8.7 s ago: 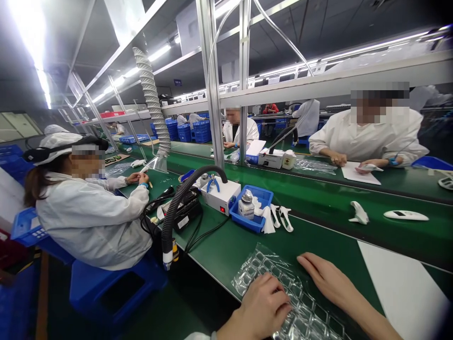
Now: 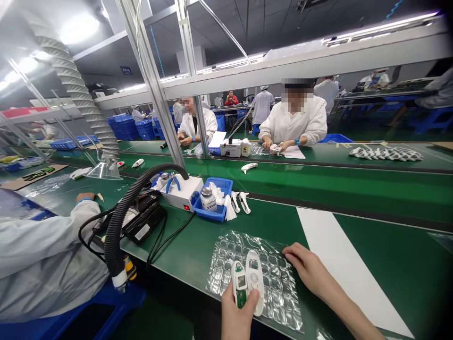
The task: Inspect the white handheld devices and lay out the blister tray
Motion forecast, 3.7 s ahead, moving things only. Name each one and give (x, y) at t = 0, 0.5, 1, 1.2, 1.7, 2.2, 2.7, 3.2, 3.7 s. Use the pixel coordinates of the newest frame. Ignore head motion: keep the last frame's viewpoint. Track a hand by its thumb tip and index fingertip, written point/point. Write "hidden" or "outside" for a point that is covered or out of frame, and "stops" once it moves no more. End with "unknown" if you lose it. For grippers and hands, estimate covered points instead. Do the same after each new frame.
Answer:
white thermometer body with green circuit board: (240, 283) (249, 241) (241, 240) (250, 248) (258, 257) (258, 257) (258, 258) (258, 258) (263, 273)
white thermometer front cover: (255, 280) (263, 240) (255, 239) (266, 247) (271, 257) (269, 257) (270, 258) (271, 258) (278, 275)
left hand: (258, 284)/(246, 277) (263, 250)/(260, 243) (258, 247)/(253, 240) (268, 258)/(261, 248) (272, 269)/(269, 257) (271, 268)/(267, 255) (271, 268)/(268, 257) (271, 268)/(268, 255) (279, 287)/(275, 277)
right hand: (285, 252)/(282, 257) (280, 261)/(281, 265) (278, 260)/(280, 268) (282, 271)/(279, 276) (284, 256)/(287, 264) (284, 257)/(284, 262) (286, 259)/(285, 264) (288, 253)/(288, 259) (284, 258)/(281, 260)

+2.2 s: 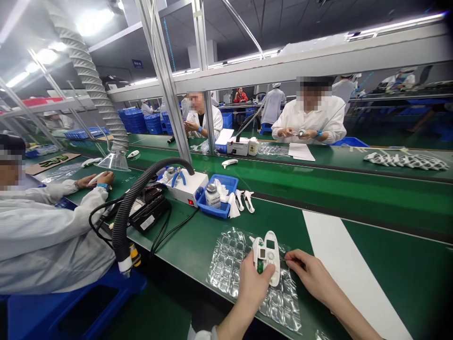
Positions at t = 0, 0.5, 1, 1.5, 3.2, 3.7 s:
white thermometer body with green circuit board: (260, 256) (260, 257) (260, 257) (265, 272) (157, 325) (125, 317)
white thermometer front cover: (272, 257) (273, 258) (273, 259) (280, 276) hidden (135, 302)
left hand: (273, 268)/(270, 255) (273, 268)/(271, 257) (273, 268)/(270, 255) (281, 287)/(277, 277) (144, 317)/(171, 311) (110, 302)/(136, 305)

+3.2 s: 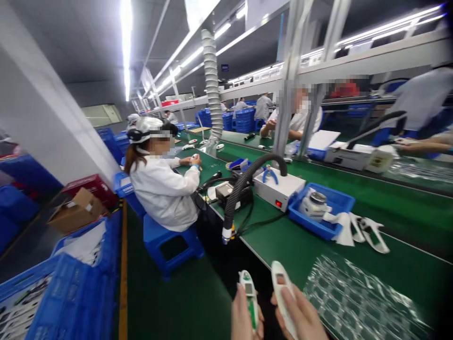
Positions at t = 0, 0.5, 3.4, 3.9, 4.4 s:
white thermometer body with green circuit board: (249, 297) (220, 271) hidden hidden outside
white thermometer front cover: hidden (230, 265) hidden hidden outside
left hand: (243, 283)/(257, 294) (211, 253)/(225, 267) unknown

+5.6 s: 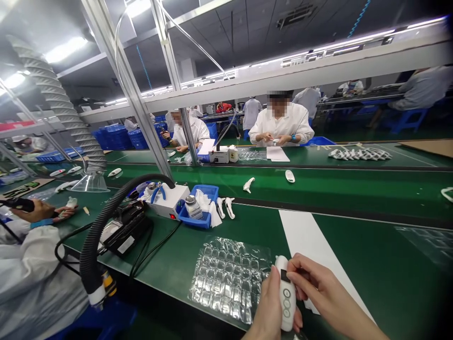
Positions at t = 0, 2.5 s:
right hand: (288, 269)/(292, 283) (314, 199)/(309, 201)

